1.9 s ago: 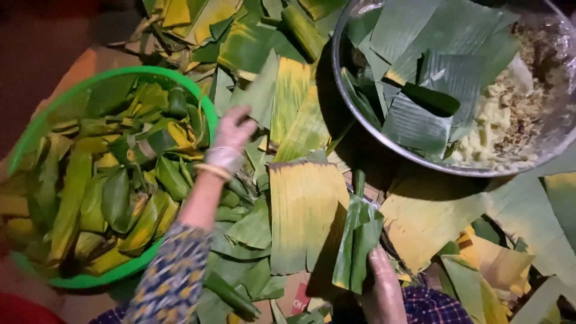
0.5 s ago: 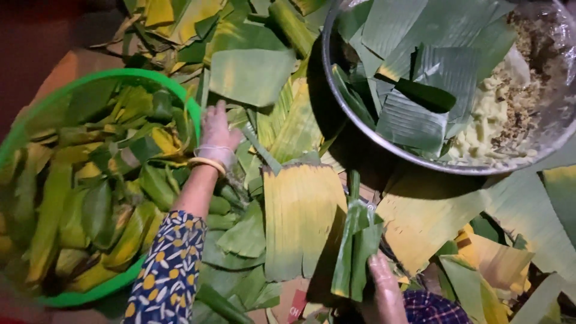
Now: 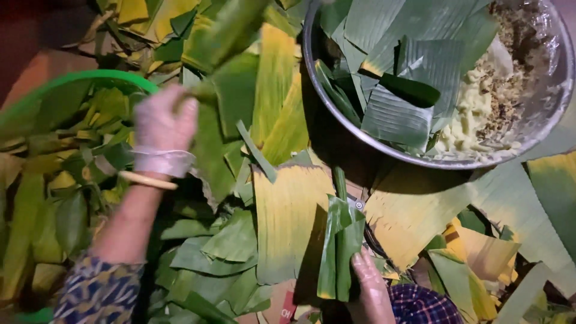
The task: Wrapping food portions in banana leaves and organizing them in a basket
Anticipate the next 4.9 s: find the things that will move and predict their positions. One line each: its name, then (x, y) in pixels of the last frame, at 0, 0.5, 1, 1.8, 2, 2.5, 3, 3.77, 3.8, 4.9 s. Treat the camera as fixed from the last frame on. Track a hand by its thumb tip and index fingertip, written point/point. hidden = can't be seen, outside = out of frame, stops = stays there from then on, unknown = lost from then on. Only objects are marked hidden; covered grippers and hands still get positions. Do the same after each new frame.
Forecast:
small green leaf-wrapped portion: (340, 248) (371, 241) (368, 240) (267, 238) (267, 236) (261, 230) hidden hidden hidden hidden
large green banana leaf wrapper: (214, 144) (276, 231) (293, 234) (290, 227) (292, 238) (277, 235) (248, 224) (242, 230) (240, 230) (244, 236)
pale striped banana leaf: (209, 162) (180, 140) stops
left hand: (188, 104)/(190, 91) outside/(321, 287) (254, 219)/(254, 207) (241, 219)/(239, 203) (245, 235)/(252, 222) (265, 254)/(264, 240) (236, 234)/(236, 232) (232, 236)/(232, 225) (229, 235)/(229, 222) (245, 240)/(255, 220)
right hand: (356, 259)/(360, 250) (387, 256)/(369, 241) (380, 253)/(377, 233) (277, 242)/(282, 227) (281, 243)/(285, 227) (268, 255)/(269, 242) (281, 274)/(291, 282) (318, 292)/(311, 268) (323, 289)/(316, 266) (272, 284)/(268, 243)

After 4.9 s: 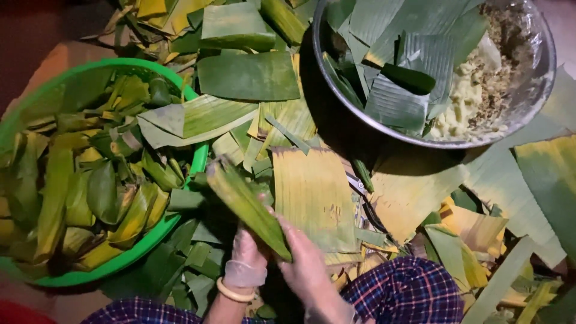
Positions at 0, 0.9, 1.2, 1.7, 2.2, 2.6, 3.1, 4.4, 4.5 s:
large green banana leaf wrapper: (252, 212) (168, 227) (199, 221) (196, 223) (197, 225) (168, 240) (220, 193) (250, 241) (254, 242)
black-handled scissors: (362, 193) (362, 193) (362, 193) (362, 193) (362, 193) (364, 182) (361, 197) (321, 249) (323, 248)
yellow-green banana leaf sheet: (414, 193) (414, 193) (414, 193) (414, 193) (428, 193) (304, 196) (279, 193) stops
orange banana leaf scrap: (475, 229) (475, 229) (473, 227) (469, 222) (465, 217) (300, 255) (282, 267) stops
left hand: (252, 215)/(261, 198) (152, 213)/(150, 208) (184, 204)/(185, 208) (178, 210)/(177, 210) (181, 210)/(180, 211) (144, 230)/(143, 224) (193, 178)/(197, 175) (263, 244)/(265, 236) (265, 248)/(271, 234)
right hand: (278, 255)/(275, 217) (394, 217)/(379, 199) (432, 219)/(420, 205) (426, 220)/(420, 192) (438, 206)/(462, 186) (364, 198)/(363, 176) (353, 227)/(364, 211) (326, 294)/(320, 235) (328, 290)/(316, 237)

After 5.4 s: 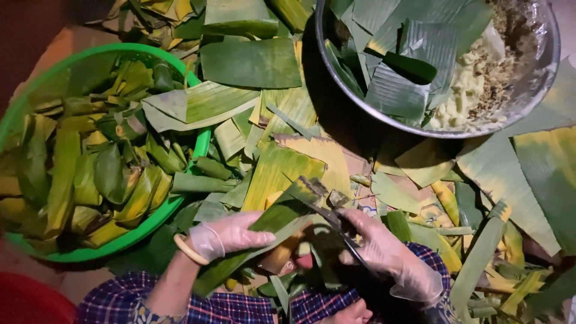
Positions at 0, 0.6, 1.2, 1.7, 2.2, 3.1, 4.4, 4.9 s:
large green banana leaf wrapper: (261, 234) (262, 197) (249, 190) (266, 198) (278, 239) hidden hidden hidden
black-handled scissors: (337, 225) (365, 184) stops
left hand: (269, 242)/(277, 224) (251, 172)/(258, 178) (251, 184)/(258, 175) (267, 243)/(281, 202) (284, 251)/(286, 230) (118, 122)/(118, 115) (141, 127)/(115, 109) (162, 149)/(131, 123)
right hand: (338, 261)/(331, 219) (299, 242)/(306, 202) (294, 235)/(298, 239) (300, 229)/(306, 198) (302, 238)/(286, 224) (265, 247)/(270, 216) (275, 230)/(274, 211) (210, 181)/(212, 158)

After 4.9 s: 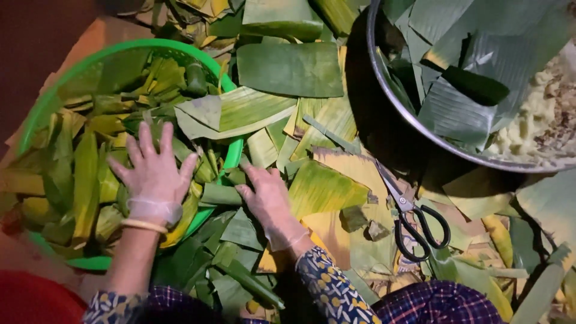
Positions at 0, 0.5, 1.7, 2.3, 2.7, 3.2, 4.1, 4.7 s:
small green leaf-wrapped portion: hidden (457, 222) (437, 233) (422, 228) (458, 240) (447, 229) (432, 226) (432, 226)
yellow banana leaf with brown marks: (372, 205) (372, 205) (372, 205) (364, 289) (398, 287) (301, 286) (290, 258) (310, 248)
yellow-green banana leaf sheet: (320, 193) (320, 193) (384, 183) (362, 265) stops
left hand: (194, 154)/(165, 124) (217, 157)/(191, 124) (341, 162)/(337, 161) (342, 242)/(360, 236) (375, 245)/(385, 242) (272, 242)/(278, 224) (280, 213)/(276, 210) (278, 224)/(280, 212)
right hand: (241, 190)/(244, 164) (464, 221)/(450, 200) (418, 240)/(423, 216) (408, 233)/(412, 212) (459, 231)/(452, 216) (450, 240)/(451, 214) (435, 238)/(436, 215) (434, 238)/(432, 213)

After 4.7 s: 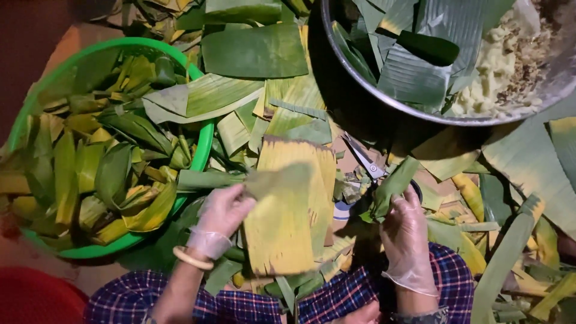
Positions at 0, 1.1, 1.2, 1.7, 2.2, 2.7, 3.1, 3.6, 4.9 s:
black-handled scissors: (376, 173) (376, 173) (376, 173) (376, 173) (376, 173) (376, 173) (376, 173) (376, 173) (363, 220)
yellow banana leaf with brown marks: (279, 221) (292, 216) (290, 214) (261, 194) (252, 201) (257, 215) (227, 206) (257, 212) (275, 207)
left hand: (249, 203)/(252, 193) (280, 217)/(278, 192) (281, 222)/(284, 201) (267, 210)/(273, 199) (262, 214)/(269, 214) (257, 206)/(259, 200) (255, 199)/(251, 188) (286, 219)/(282, 202) (286, 227)/(282, 205)
right hand: (392, 200)/(392, 178) (290, 223)/(293, 204) (288, 224)/(290, 206) (283, 239)/(291, 240) (276, 256)/(281, 211) outside/(245, 296) (265, 306)/(267, 274) (296, 270)/(304, 232) (375, 236)/(366, 206)

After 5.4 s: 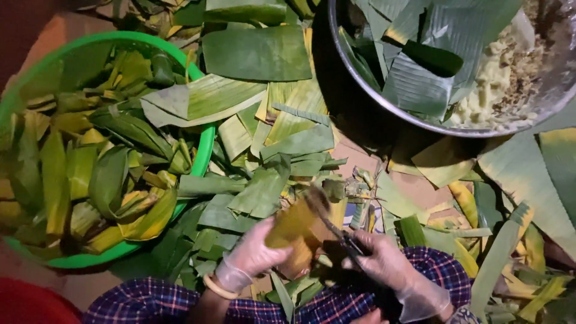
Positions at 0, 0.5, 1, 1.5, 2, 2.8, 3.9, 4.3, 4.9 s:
black-handled scissors: (347, 241) (357, 232) (371, 179) stops
yellow banana leaf with brown marks: (295, 221) (295, 218) (297, 228) (290, 252) (263, 215) hidden (94, 86) stops
left hand: (296, 243)/(296, 233) (279, 251)/(279, 225) (288, 264)/(293, 231) (297, 251)/(305, 240) (259, 209)/(254, 191) (78, 103)/(57, 97) (162, 172)/(150, 138) (200, 190)/(192, 160) (200, 147)/(200, 146)
right hand: (344, 267)/(339, 248) (356, 257)/(357, 244) (344, 221)/(330, 196) (321, 250)/(295, 228) (264, 254)/(274, 217) (282, 209)/(286, 183) (185, 163)/(155, 155) (302, 181)/(295, 149) (303, 212)/(307, 176)

